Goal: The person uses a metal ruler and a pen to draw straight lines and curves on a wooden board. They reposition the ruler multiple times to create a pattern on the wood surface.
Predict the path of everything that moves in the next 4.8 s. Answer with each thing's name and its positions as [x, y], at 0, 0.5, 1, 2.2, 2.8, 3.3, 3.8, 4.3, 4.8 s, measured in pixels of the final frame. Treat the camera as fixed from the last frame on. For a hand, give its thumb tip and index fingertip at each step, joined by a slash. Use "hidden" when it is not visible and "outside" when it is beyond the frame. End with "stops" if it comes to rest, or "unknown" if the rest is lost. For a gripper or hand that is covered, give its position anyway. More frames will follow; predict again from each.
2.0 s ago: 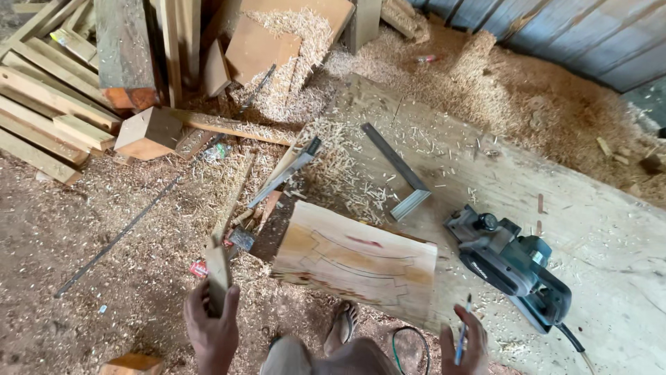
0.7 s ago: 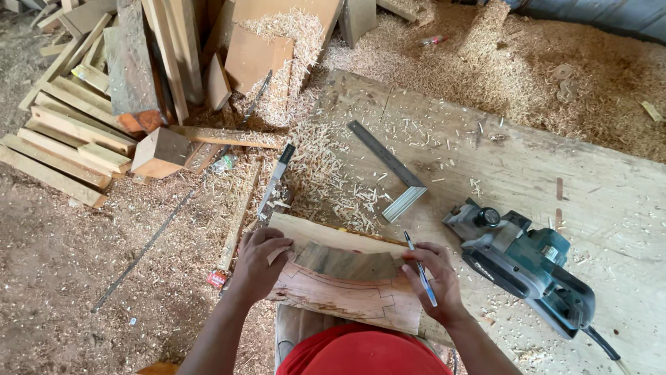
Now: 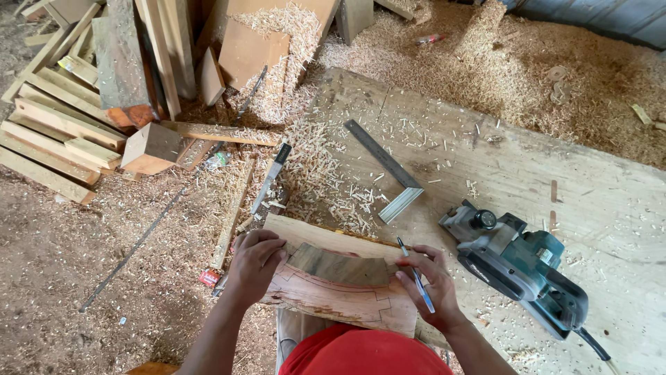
curved wooden template: [339, 268] [338, 265] [339, 265] [334, 267] [335, 266] [335, 267] [336, 266] [386, 252] [449, 251]
blue and white pen: [416, 276] [414, 278] [415, 279] [413, 278] [413, 278] [414, 279] [416, 280] [463, 277] [499, 295]
left hand: [283, 254]/[282, 242] [283, 254]/[281, 244] [283, 254]/[282, 244] [282, 256]/[280, 246] [282, 256]/[280, 247] [282, 257]/[280, 247] [284, 254]/[282, 246] [335, 228]/[335, 220] [402, 233]/[396, 230]
right hand: [400, 276]/[401, 262] [398, 278]/[399, 265] [398, 278]/[399, 267] [396, 278]/[397, 265] [396, 278]/[397, 265] [397, 278]/[398, 266] [400, 279]/[401, 267] [443, 280]/[445, 263] [461, 299]/[495, 279]

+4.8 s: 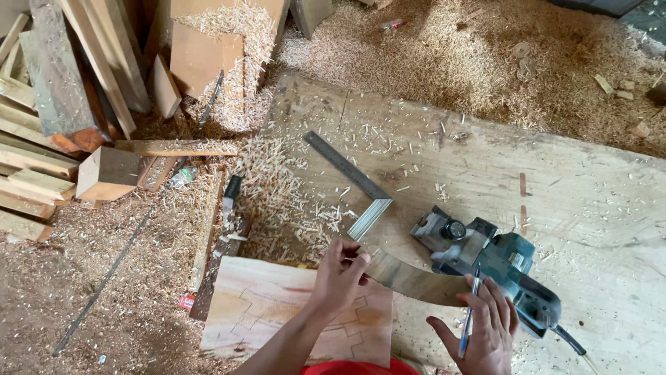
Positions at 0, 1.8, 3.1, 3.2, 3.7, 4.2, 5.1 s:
curved wooden template: [414, 281] hidden [363, 356] stops
blue and white pen: [469, 312] hidden [296, 365] [298, 370] [300, 370] stops
metal try square with dark blade and silver handle: [354, 175] hidden outside outside outside outside outside
right hand: [432, 318]/[465, 296] outside [256, 356]/[258, 348] [256, 358]/[258, 349] [259, 362]/[261, 351] stops

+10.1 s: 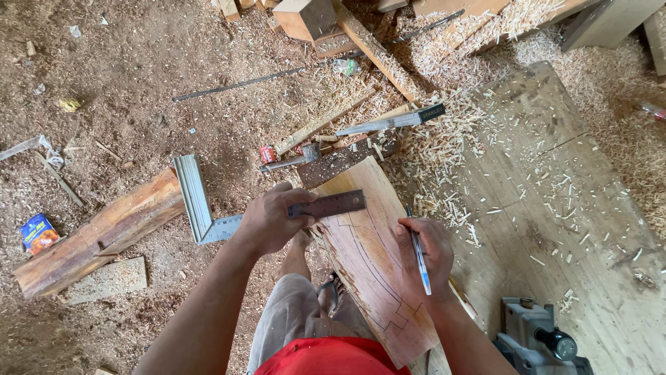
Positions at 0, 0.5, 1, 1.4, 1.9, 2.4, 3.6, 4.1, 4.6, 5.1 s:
curved wooden template: [465, 302] [465, 302] [465, 302] [465, 302] [476, 319] [483, 330] [408, 276] stops
blue and white pen: [419, 257] [418, 256] [419, 255] [419, 256] [528, 295] [489, 343] [419, 270] stops
metal try square with dark blade and silver handle: [229, 227] [222, 237] [222, 224] [221, 218] [230, 250] [317, 251] [243, 270] [242, 271] stops
left hand: [315, 224]/[314, 199] [305, 224]/[306, 199] [303, 222]/[307, 197] [302, 221]/[308, 196] [307, 226]/[303, 197] [329, 266]/[320, 236] [329, 261]/[331, 235] stops
right hand: [397, 226]/[403, 222] [396, 226]/[402, 222] [395, 226]/[402, 221] [397, 226]/[403, 222] [503, 270]/[493, 255] [457, 342]/[485, 342] [406, 303]/[425, 267] stops

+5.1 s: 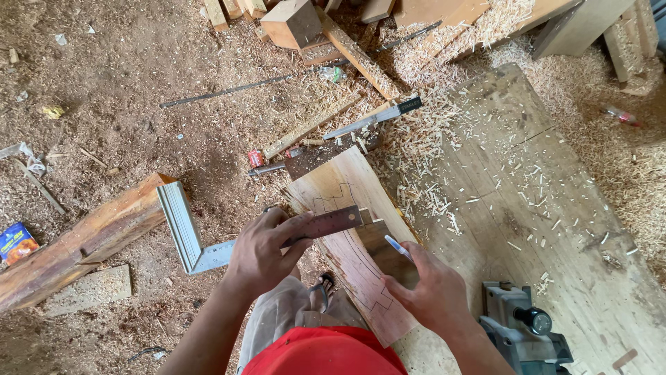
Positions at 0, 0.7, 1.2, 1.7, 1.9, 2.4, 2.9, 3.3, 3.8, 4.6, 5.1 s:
curved wooden template: [388, 253] [387, 255] [386, 255] [386, 254] [386, 254] [387, 254] [387, 254] [410, 256] [398, 229] stops
blue and white pen: [399, 247] [397, 249] [397, 249] [397, 248] [397, 248] [398, 248] [397, 249] [423, 249] [462, 254] [423, 258] [423, 259]
metal try square with dark blade and silver handle: [222, 253] [222, 250] [222, 248] [222, 248] [222, 249] [221, 249] [220, 254] [210, 245] [219, 241] [220, 223] [219, 218]
left hand: [310, 242]/[310, 215] [310, 242]/[311, 215] [309, 242]/[312, 214] [309, 241]/[311, 213] [309, 242]/[312, 213] [308, 242]/[310, 212] [306, 238]/[303, 212] [293, 219]/[288, 193] [306, 217]/[301, 190] [303, 213]/[302, 189] [302, 211]/[301, 189]
right hand: [384, 278]/[404, 242] [383, 280]/[402, 243] [384, 280]/[403, 246] [383, 279]/[404, 243] [384, 279]/[403, 243] [384, 279]/[404, 243] [385, 280]/[405, 247] [402, 277]/[432, 254] [459, 245]/[428, 248] [405, 239]/[397, 233] [405, 240]/[396, 234]

